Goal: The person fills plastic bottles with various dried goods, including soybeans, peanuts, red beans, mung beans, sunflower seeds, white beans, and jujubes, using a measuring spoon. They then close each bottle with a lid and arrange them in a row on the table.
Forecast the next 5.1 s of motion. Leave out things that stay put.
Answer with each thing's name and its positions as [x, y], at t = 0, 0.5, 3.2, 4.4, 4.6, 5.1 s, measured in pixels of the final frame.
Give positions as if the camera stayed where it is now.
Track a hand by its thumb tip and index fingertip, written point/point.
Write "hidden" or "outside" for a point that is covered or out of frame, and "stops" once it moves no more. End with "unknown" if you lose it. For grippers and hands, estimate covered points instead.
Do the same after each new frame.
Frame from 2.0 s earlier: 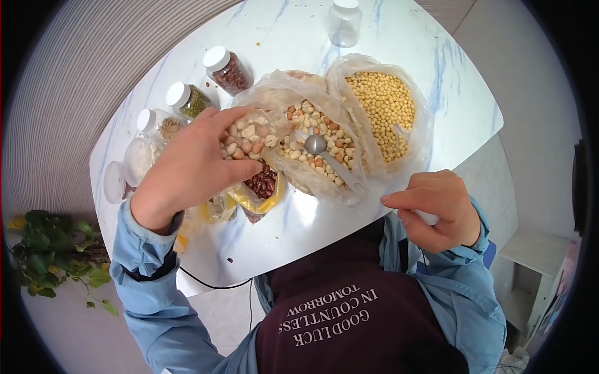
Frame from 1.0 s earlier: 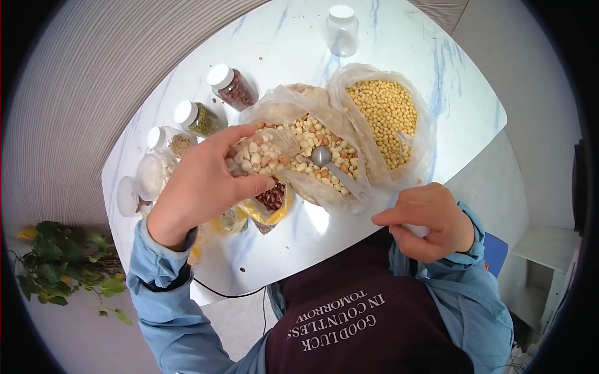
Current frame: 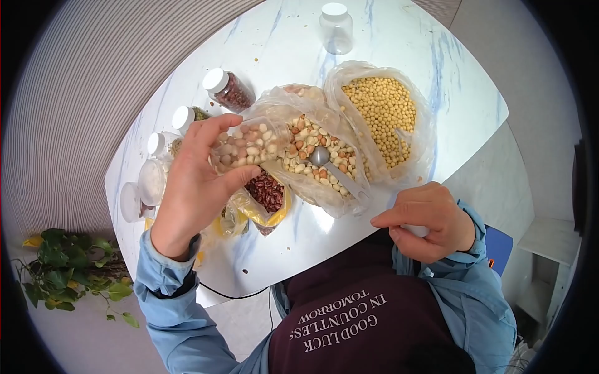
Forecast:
clear plastic peanut bottle: [248, 146] [256, 147] [264, 136] [271, 139] [266, 137] [258, 125]
left hand: [252, 174]/[238, 124] [261, 176]/[237, 118] [257, 171]/[275, 104] [264, 173]/[281, 101] [261, 170]/[282, 102] [269, 143]/[227, 97]

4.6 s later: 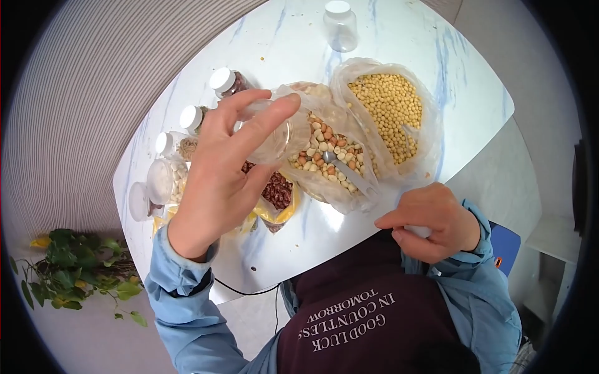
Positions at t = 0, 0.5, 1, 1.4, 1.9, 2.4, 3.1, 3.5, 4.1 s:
clear plastic peanut bottle: [273, 134] [265, 123] [259, 133] [255, 133] [265, 243] [298, 268] [301, 300] [294, 282] [259, 272]
white screw lid: [418, 231] [418, 231] [415, 235] [414, 211] [412, 214] [313, 263] [326, 296] [317, 266] [268, 267]
left hand: [269, 167]/[288, 100] [276, 140]/[234, 96] [275, 162]/[239, 96] [266, 167]/[219, 94] [230, 271]/[249, 238] [267, 293]/[282, 264] [263, 309]/[288, 287] [281, 293]/[265, 306] [253, 282]/[223, 284]
right hand: [400, 230]/[386, 226] [400, 231]/[385, 227] [421, 242]/[384, 228] [422, 219]/[392, 188] [408, 231]/[390, 206] [320, 294]/[287, 259] [319, 332]/[288, 287] [273, 258]/[296, 254] [232, 281]/[247, 255]

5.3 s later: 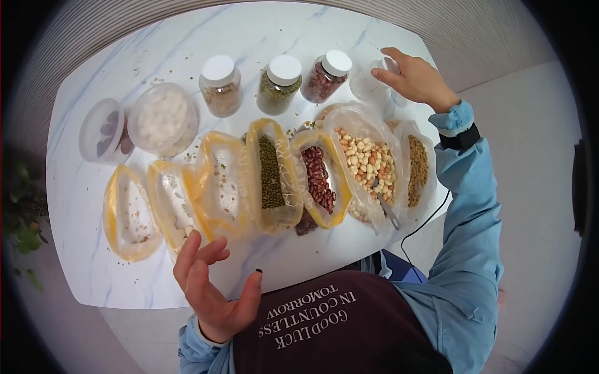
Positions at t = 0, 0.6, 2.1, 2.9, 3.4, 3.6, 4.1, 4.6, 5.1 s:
clear plastic red bean bottle: [324, 80] [321, 82] [353, 280] [349, 283] [343, 284] [328, 280] [275, 218] [275, 212] [278, 212]
white screw lid: [337, 63] [336, 63] [392, 276] [397, 270] [410, 261] [423, 256] [414, 264] stops
left hand: [252, 275]/[198, 253] [261, 282]/[226, 264] [350, 294]/[365, 262] [360, 306]/[361, 253] [359, 311]/[358, 256] [350, 313]/[344, 250] [317, 252]/[281, 200] [313, 238]/[279, 192] [317, 239]/[285, 192]
right hand: [378, 70]/[387, 53] [329, 79]/[326, 48] [375, 296]/[386, 265] [387, 290]/[389, 251] [396, 279]/[398, 245] [413, 276]/[415, 236] [402, 281]/[405, 248] stops

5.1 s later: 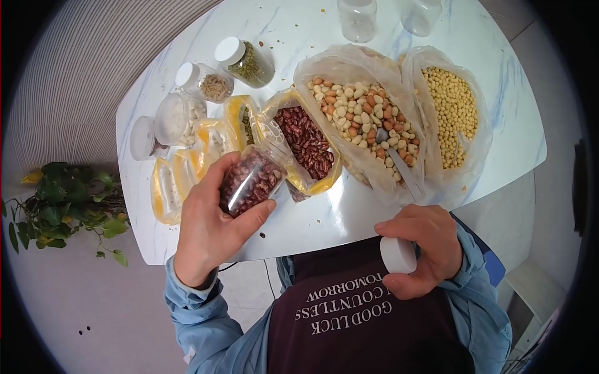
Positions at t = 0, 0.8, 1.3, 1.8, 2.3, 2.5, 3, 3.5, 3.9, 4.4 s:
clear plastic red bean bottle: [254, 179] [255, 178] [255, 177] [256, 176] [256, 173] [256, 171] [258, 167] [257, 166] [259, 160] [262, 157]
white screw lid: [398, 254] [395, 254] [391, 256] [386, 258] [386, 259] [385, 259] [386, 259] [386, 259] [385, 259] hidden
left hand: [271, 205]/[239, 160] [268, 207]/[237, 156] [267, 206]/[236, 154] [269, 207]/[235, 152] [265, 203]/[235, 147] [264, 200]/[236, 144] [263, 195]/[239, 148] [265, 195]/[238, 145] [270, 190]/[245, 137] [265, 186]/[249, 134]
right hand: [378, 276]/[379, 227] [375, 277]/[378, 227] [372, 278]/[374, 229] [368, 279]/[370, 232] stops

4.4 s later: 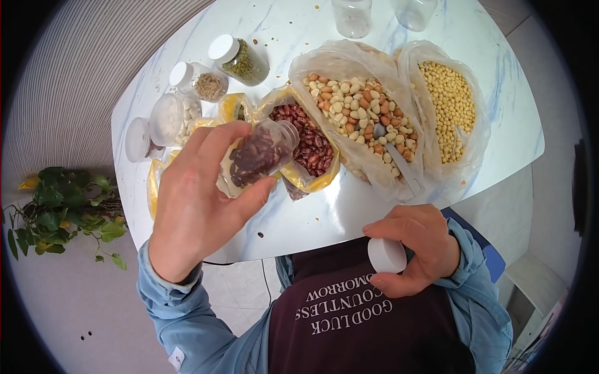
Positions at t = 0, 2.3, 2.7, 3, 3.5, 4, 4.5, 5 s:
clear plastic red bean bottle: [257, 154] [257, 149] [256, 150] [260, 150] [247, 143] [299, 236] [313, 282] [317, 284]
white screw lid: hidden [383, 260] [384, 261] [382, 262] [383, 261] [372, 240] [356, 284] [371, 285]
left hand: [261, 184]/[245, 131] [264, 191]/[261, 117] [259, 186]/[273, 126] [253, 185]/[251, 112] [240, 179]/[223, 107] [281, 270]/[253, 198] [286, 268]/[312, 256] [303, 310]/[300, 266]

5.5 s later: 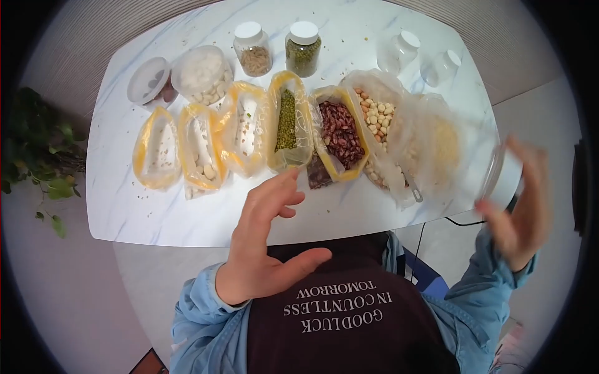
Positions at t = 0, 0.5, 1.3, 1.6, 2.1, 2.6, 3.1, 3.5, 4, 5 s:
clear plastic red bean bottle: [445, 154] [349, 42] hidden hidden [349, 44] stops
white screw lid: [505, 178] [361, 23] hidden hidden [356, 25] stops
clear plastic mung bean bottle: [302, 53] [302, 53] [303, 56] [307, 39] [357, 249] [343, 253] [328, 260] [324, 253] [280, 234] [241, 151]
white screw lid: [303, 32] [303, 32] [307, 35] [327, 26] [392, 251] [368, 252] [357, 252] [355, 246] [389, 245] [400, 244]
left hand: [323, 254]/[297, 187] [277, 230]/[250, 184] [273, 223]/[253, 184] [273, 228]/[254, 183] [335, 281]/[346, 220] [335, 266]/[345, 216] [323, 283]/[341, 223] [321, 274]/[337, 216] [290, 266]/[288, 189] [256, 178]/[234, 126]
right hand: [466, 200]/[497, 135] [358, 33]/[362, 19] [301, 50]/[300, 26] [318, 47]/[322, 14] [362, 285]/[390, 230] [339, 265]/[362, 232] [342, 270]/[345, 215] [338, 271]/[340, 216] [366, 269]/[375, 216] [380, 269]/[385, 221]

